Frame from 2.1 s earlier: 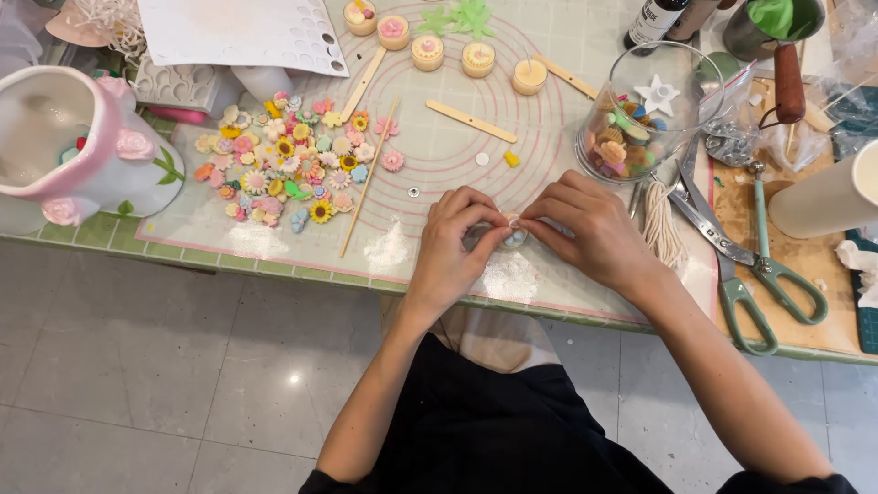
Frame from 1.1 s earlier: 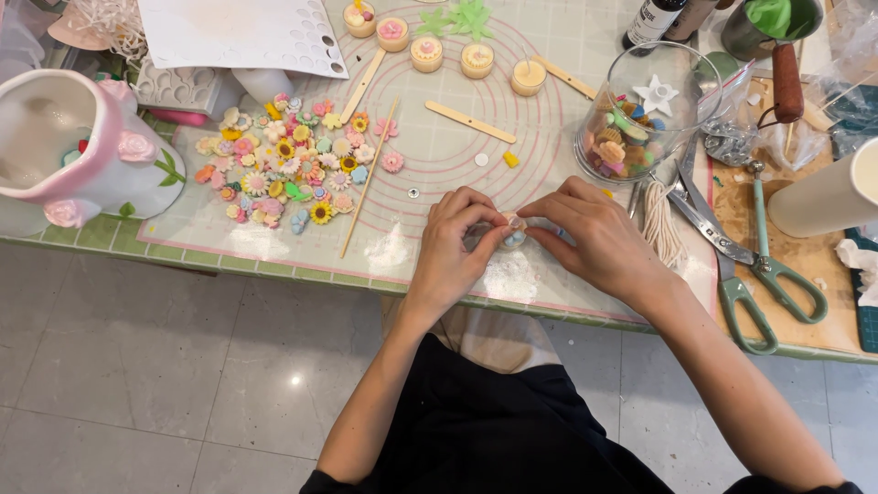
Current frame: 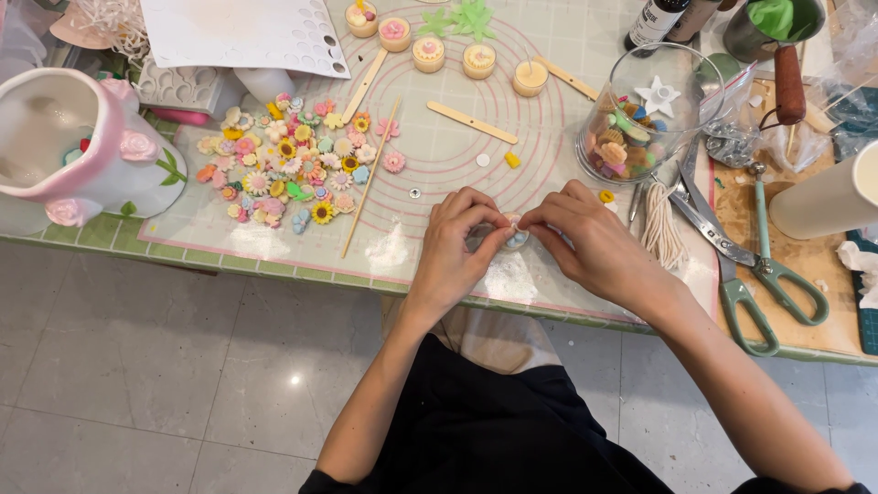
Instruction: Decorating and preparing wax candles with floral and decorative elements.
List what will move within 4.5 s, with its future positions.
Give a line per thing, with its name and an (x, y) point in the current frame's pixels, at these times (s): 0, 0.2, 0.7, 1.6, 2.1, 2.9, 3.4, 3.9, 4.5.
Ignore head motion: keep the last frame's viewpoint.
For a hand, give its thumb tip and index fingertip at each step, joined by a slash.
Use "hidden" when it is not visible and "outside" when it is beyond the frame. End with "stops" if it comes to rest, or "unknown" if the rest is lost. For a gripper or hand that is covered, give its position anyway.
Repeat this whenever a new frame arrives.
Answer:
right hand: (532, 236)/(524, 225) (533, 232)/(526, 223) (528, 248)/(529, 224) (521, 235)/(520, 222) (527, 247)/(521, 223) (528, 248)/(525, 229) (521, 241)/(515, 229) (519, 236)/(516, 223) (518, 225)/(525, 195)

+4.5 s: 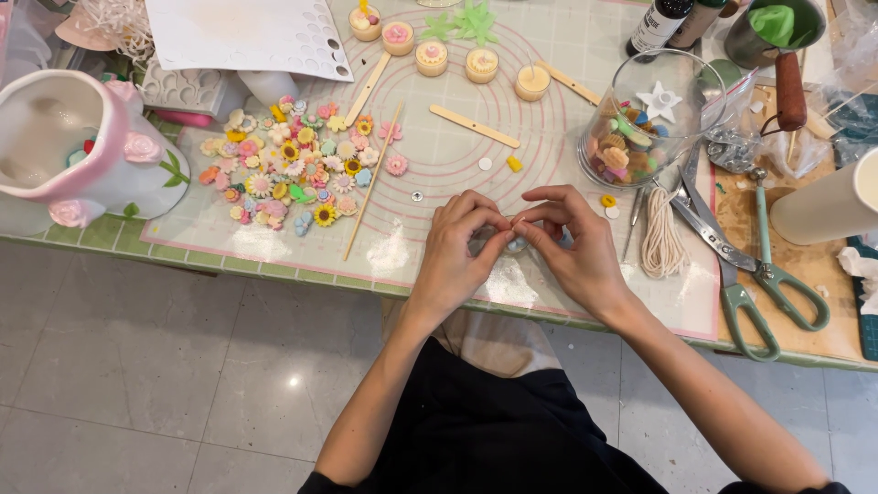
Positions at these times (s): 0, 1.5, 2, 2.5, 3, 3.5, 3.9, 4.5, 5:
small round candle with pink, blue and brown decorations: (514, 240) (514, 238) (517, 241) (516, 240) (514, 240) (511, 240) (514, 241) (532, 261) (532, 262)
green-handled scissors: (742, 268) (742, 268) (742, 277) (734, 285) (576, 267) (602, 268) (618, 272) (599, 269) (596, 268)
left hand: (511, 237)/(504, 230) (510, 243)/(507, 226) (513, 244)/(515, 227) (514, 244)/(514, 229) (510, 243)/(505, 230) (503, 266)/(502, 197) (523, 272)/(506, 197) (543, 293)/(498, 178) (542, 292)/(495, 177)
right hand: (521, 227)/(528, 198) (687, 295)/(696, 264) (746, 340)/(783, 299) (738, 344)/(771, 316) (611, 306)/(640, 262) (644, 309)/(669, 268) (641, 317)/(676, 275) (635, 315)/(668, 265) (635, 307)/(666, 268)

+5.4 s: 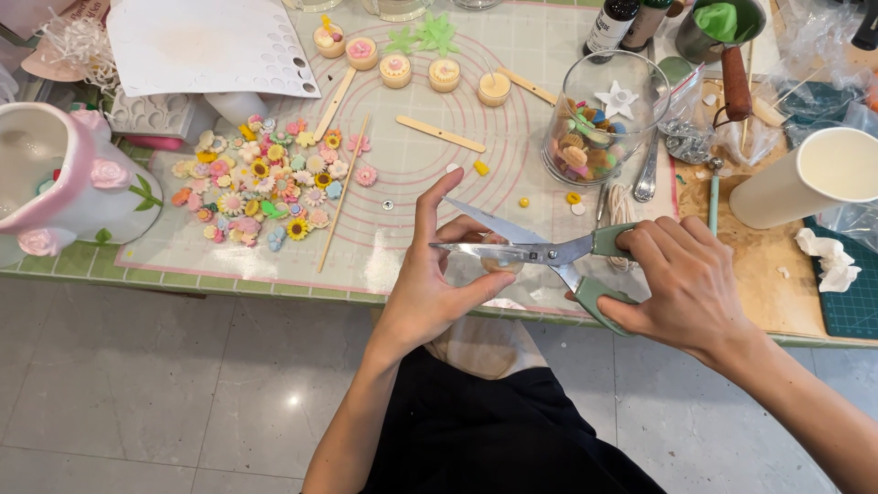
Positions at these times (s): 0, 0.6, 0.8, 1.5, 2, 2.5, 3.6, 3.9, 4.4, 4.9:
small round candle with pink, blue and brown decorations: (499, 254) (500, 247) (473, 231) (462, 234) stops
green-handled scissors: (560, 255) (587, 241) (660, 247) (682, 254) stops
left hand: (510, 281)/(460, 174) (509, 276)/(461, 174) (490, 260)/(468, 193) (453, 236)/(452, 220) (457, 233)/(454, 221) (459, 234)/(456, 222) stops
right hand: (604, 293)/(631, 254) (593, 279)/(639, 251) (660, 289)/(699, 257) (732, 276)/(734, 244) (482, 237)/(466, 212) (478, 237)/(466, 218) (472, 231)/(470, 221) (475, 236)/(465, 219) (472, 233)/(466, 219) (475, 231)/(472, 223)

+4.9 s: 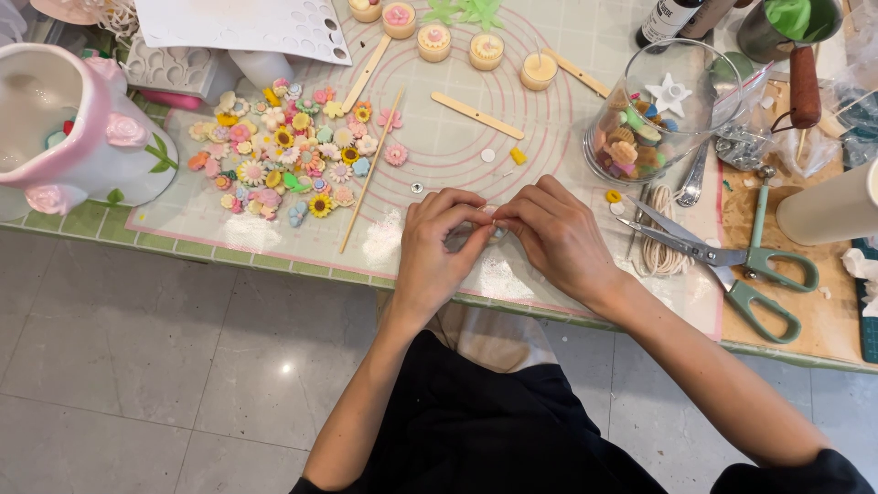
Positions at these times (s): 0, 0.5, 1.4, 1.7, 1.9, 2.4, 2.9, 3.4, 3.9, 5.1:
small round candle with pink, blue and brown decorations: (492, 229) (492, 230) (486, 225) (485, 224) (472, 208) (405, 53) (402, 55) stops
plain round cream candle: (538, 71) (538, 71) (538, 71) (538, 71) (538, 71) (538, 71) (538, 71) (532, 60) (486, 218) (484, 221)
small blue and pink wax candy: (557, 229) (557, 229) (557, 229) (557, 229) (557, 229) (557, 229) (557, 229) (557, 229) (557, 229) (529, 202)
left hand: (490, 230)/(485, 222) (489, 231)/(485, 222) (492, 254)/(488, 195) (492, 248)/(488, 188) (482, 232)/(473, 168) (418, 62)/(401, 6) (469, 67)/(468, 8) (538, 77)/outside (494, 241)/(484, 140) (263, 210)/(257, 190)
right hand: (505, 226)/(504, 218) (502, 227)/(502, 219) (521, 238)/(511, 212) (517, 246)/(502, 221) (528, 220)/(521, 198) (524, 194)/(518, 178) (523, 195)/(519, 182) (628, 165)/(574, 169) (664, 152)/(595, 150) (536, 216)/(539, 197)

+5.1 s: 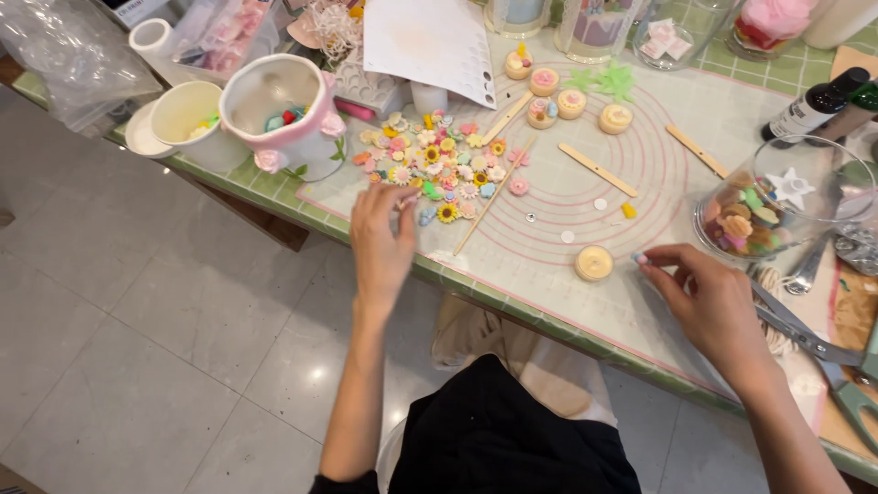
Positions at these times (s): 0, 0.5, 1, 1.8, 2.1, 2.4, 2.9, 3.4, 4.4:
small blue and pink wax candy: (641, 258) (586, 207) (594, 204) hidden hidden hidden hidden hidden hidden
left hand: (414, 206)/(416, 189) (443, 180)/(439, 157) (454, 173)/(451, 160) (454, 163)/(449, 153) (534, 152)/(539, 127) (787, 177)/(809, 178) (758, 241)/(768, 247) (737, 236)/(750, 213) (590, 219)/(593, 210)
right hand: (648, 271)/(653, 255) (598, 217)/(597, 205) (603, 218)/(606, 205) outside outside outside outside outside outside

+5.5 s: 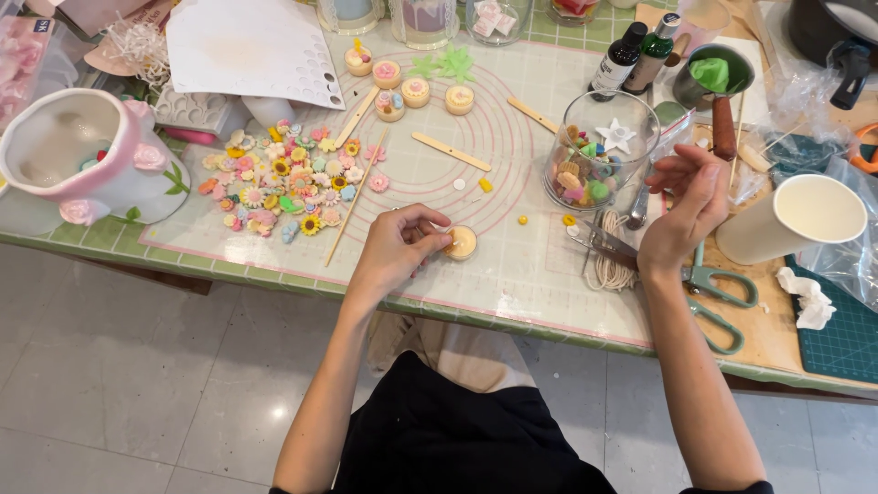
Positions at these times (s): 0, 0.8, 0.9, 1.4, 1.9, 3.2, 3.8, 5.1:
small brown wax decoration: (451, 236) (593, 121) (625, 134) hidden hidden hidden hidden hidden
left hand: (449, 240)/(449, 229) (596, 108)/(596, 96) (640, 109)/(642, 98) (530, 158)/(528, 146) (303, 208)/(301, 196) (237, 212)/(226, 198) stops
right hand: (714, 168)/(682, 151) (705, 167)/(674, 156) (707, 167)/(676, 156) (713, 173)/(682, 162) (676, 195)/(637, 195) (404, 134)/(404, 90) (406, 125)/(394, 97) (402, 118)/(391, 94)

